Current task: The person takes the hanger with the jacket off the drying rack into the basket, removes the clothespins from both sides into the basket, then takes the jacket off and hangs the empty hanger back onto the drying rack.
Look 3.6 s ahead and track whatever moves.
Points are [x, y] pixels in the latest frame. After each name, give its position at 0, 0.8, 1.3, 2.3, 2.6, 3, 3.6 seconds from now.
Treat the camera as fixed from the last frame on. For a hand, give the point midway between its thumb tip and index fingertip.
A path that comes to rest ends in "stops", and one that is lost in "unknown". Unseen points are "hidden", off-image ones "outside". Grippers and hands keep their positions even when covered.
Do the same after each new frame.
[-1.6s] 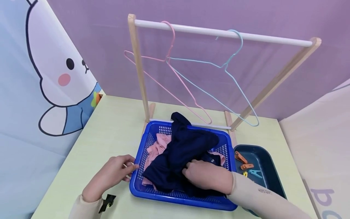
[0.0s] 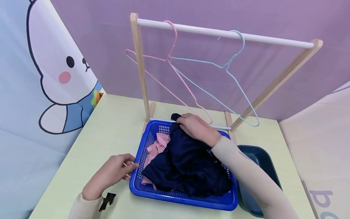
navy blue jacket: [188, 162] [183, 165] [183, 166] [189, 166] [190, 167] [183, 169] [184, 169]
right hand: [178, 125] [193, 180] [191, 173] [194, 127] [199, 137] [202, 178] [199, 171]

